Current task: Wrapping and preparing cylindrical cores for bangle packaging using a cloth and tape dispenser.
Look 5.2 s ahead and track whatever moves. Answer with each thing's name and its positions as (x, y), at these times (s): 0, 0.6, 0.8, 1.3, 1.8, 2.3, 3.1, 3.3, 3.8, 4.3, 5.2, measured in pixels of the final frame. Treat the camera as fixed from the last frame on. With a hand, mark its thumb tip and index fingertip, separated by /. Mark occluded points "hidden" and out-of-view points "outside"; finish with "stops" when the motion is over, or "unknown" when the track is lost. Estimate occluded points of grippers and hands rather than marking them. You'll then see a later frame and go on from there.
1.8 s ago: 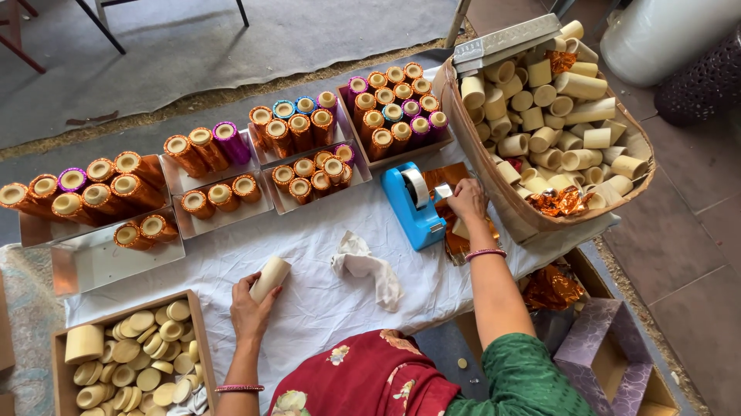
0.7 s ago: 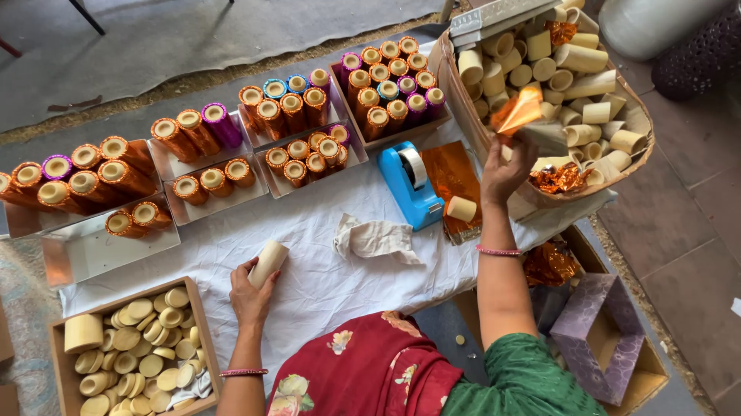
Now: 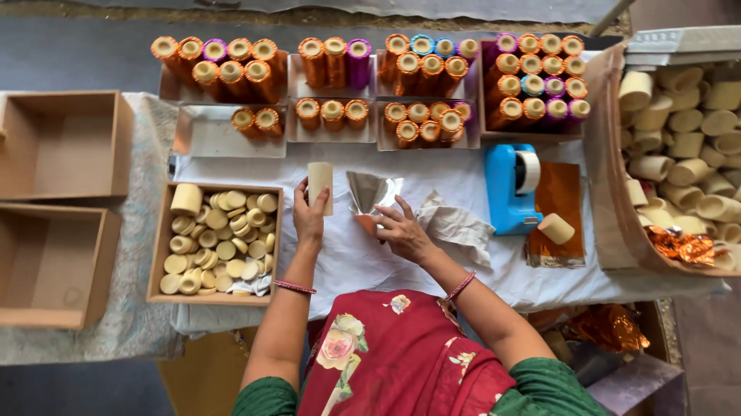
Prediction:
long cream cylindrical core: (321, 187) (366, 198) (366, 204) (377, 219) (383, 206) (379, 204) (384, 203) (386, 203) (384, 207) (383, 207) (370, 207)
orange and silver foil sheet: (373, 199) (368, 204) (369, 200) (359, 189) (320, 198) stops
white wiping cloth: (457, 228) (457, 228) (457, 228) (457, 228) (457, 228) (457, 228) (457, 228) (457, 228) (457, 228) (452, 222) (387, 205)
left hand: (329, 190)/(312, 179) (367, 206)/(359, 186) (369, 213)/(358, 191) (377, 230)/(372, 200) (375, 241)/(349, 192) (379, 246)/(346, 199) (380, 244)/(347, 198) (380, 241)/(352, 198) (378, 238)/(356, 205) (369, 222)/(366, 195) (370, 225)/(360, 196)
right hand: (387, 232)/(384, 236) (397, 237)/(390, 233) (410, 217)/(396, 217) (389, 221)/(380, 199) (398, 221)/(395, 195) (392, 219)/(389, 192) (392, 217)/(391, 190) (394, 217)/(391, 190) (398, 222)/(391, 193) (432, 225)/(438, 205) (375, 217)/(368, 208)

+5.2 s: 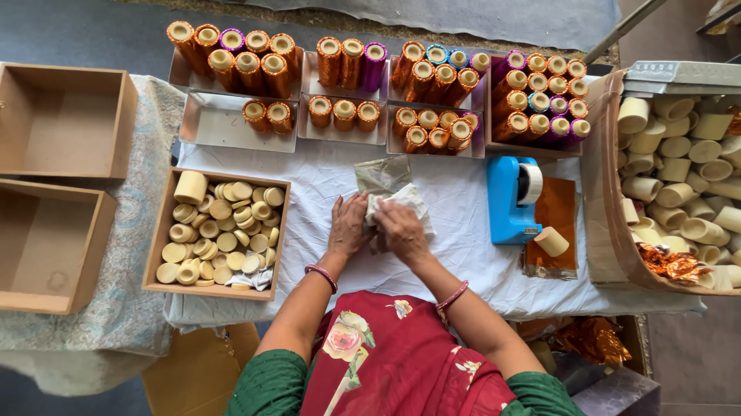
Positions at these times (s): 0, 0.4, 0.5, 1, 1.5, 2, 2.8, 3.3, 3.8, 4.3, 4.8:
white wiping cloth: (404, 207) (406, 204) (411, 202) (417, 191) (419, 188) (417, 188) (422, 182) (421, 182) (425, 187) (408, 191) (413, 191)
right hand: (386, 219)/(379, 209) (381, 217)/(368, 202) (392, 212)/(380, 197) (403, 202)/(394, 189) (398, 207)/(393, 193) (401, 209)/(392, 193) (406, 200)/(400, 187) (400, 202)/(395, 187) (401, 212)/(388, 187) (379, 217)/(375, 195) (391, 211)/(381, 194)

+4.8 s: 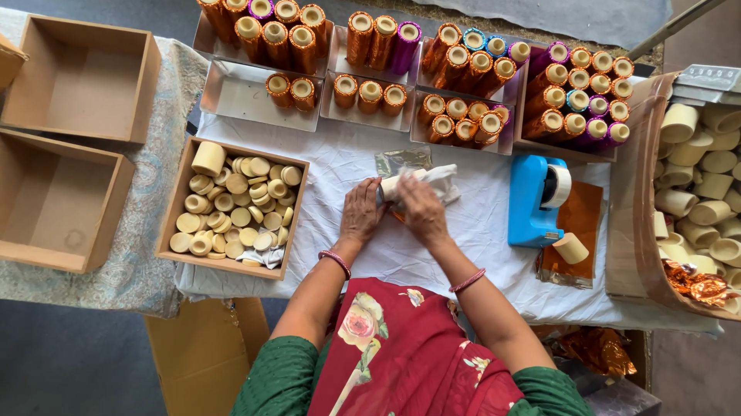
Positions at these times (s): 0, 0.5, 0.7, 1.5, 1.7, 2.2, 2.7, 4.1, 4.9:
right hand: (408, 200)/(400, 181) (414, 191)/(409, 175) (416, 190)/(412, 175) (422, 197)/(418, 179) (398, 211)/(393, 192) (396, 206)/(387, 190) (401, 203)/(390, 187) (396, 195)/(386, 180) (402, 201)/(398, 182)

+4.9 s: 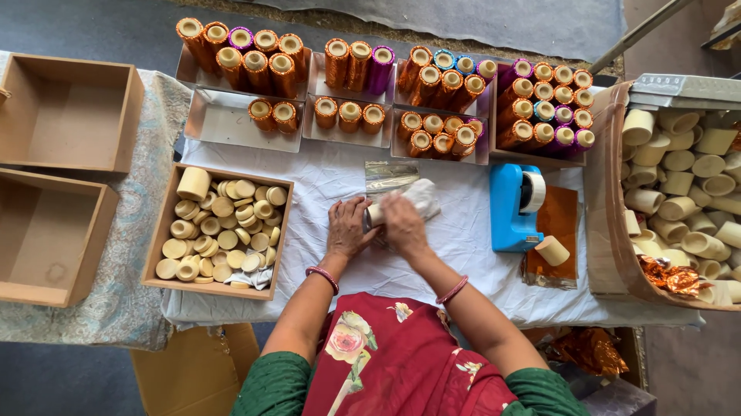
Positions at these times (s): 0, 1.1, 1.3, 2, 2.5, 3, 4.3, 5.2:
long cream cylindrical core: (376, 215) (383, 215) (379, 215) (378, 212) (383, 207) hidden (385, 219) (393, 225)
orange and silver foil sheet: (390, 177) (390, 177) (390, 177) (390, 177) (390, 177) (390, 177) (390, 177) (388, 207)
white wiping cloth: (419, 198) (425, 199) (425, 201) (416, 202) (424, 197) (408, 206) (463, 211) (463, 211)
left hand: (380, 229)/(368, 203) (382, 231)/(365, 205) (381, 230)/(365, 204) (373, 226)/(366, 198) (376, 225)/(366, 193) (370, 221)/(364, 196) (367, 236)/(367, 181) (382, 243)/(378, 226)
right hand: (388, 215)/(384, 197) (395, 208)/(394, 198) (387, 211)/(385, 201) (393, 217)/(387, 202) (387, 220)/(390, 194) (383, 224)/(369, 210) (398, 233)/(392, 205) (404, 238)/(406, 234)

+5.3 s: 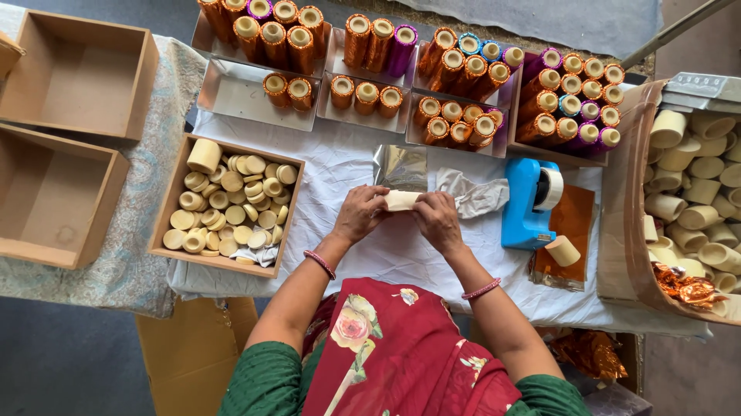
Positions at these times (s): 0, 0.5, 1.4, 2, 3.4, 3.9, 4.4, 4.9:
left hand: (387, 216)/(383, 206) (387, 202)/(383, 198) (388, 198)/(386, 195) (386, 189)/(384, 186) stops
right hand: (412, 212)/(415, 209) (411, 206)/(415, 201) (405, 206)/(410, 198) (400, 213)/(404, 197) (407, 223)/(401, 221) (416, 197)/(421, 194) stops

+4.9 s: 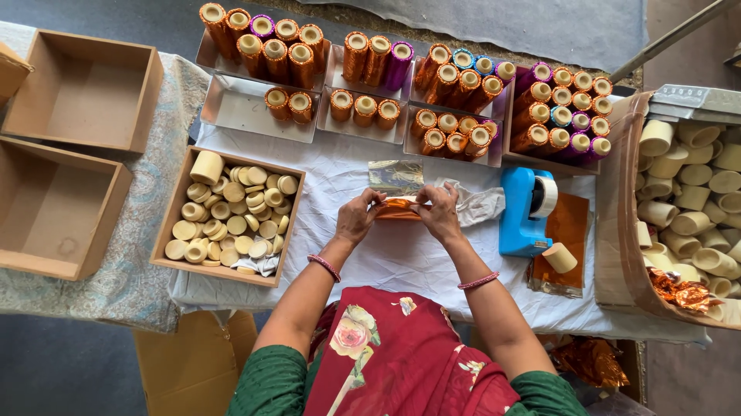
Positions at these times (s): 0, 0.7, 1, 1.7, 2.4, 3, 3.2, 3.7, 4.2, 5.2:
long cream cylindrical core: (396, 209) (392, 211) (397, 204) (395, 211) (394, 214) (398, 213) (398, 213) (392, 224) (393, 222) (387, 218)
orange and silver foil sheet: (396, 193) (394, 195) (397, 193) (395, 199) (398, 203) (403, 202) (402, 202) (394, 210) stops
orange and silver foil sheet: hidden (414, 207) (422, 199) (448, 198) (568, 212) stops
short cream cylindrical core: (559, 258) (559, 258) (559, 258) (559, 258) (567, 240) (571, 231) (570, 220) (563, 233) stops
left hand: (384, 203)/(377, 199) (378, 195)/(382, 192) (386, 198)/(385, 194) (380, 225)/(384, 201) (379, 227)/(381, 201) (385, 227)/(386, 202) (383, 226)/(384, 202) (385, 236)/(383, 214) (387, 227)/(379, 210) (384, 212)/(378, 209)
right hand: (411, 205)/(418, 200) (398, 239)/(402, 235) (400, 241)/(400, 225) (459, 200)/(453, 202) (552, 230)/(567, 219) (568, 227)/(581, 231) (573, 210)/(582, 212) (406, 204)/(396, 198) (400, 225)/(409, 206) (398, 228)/(397, 217)

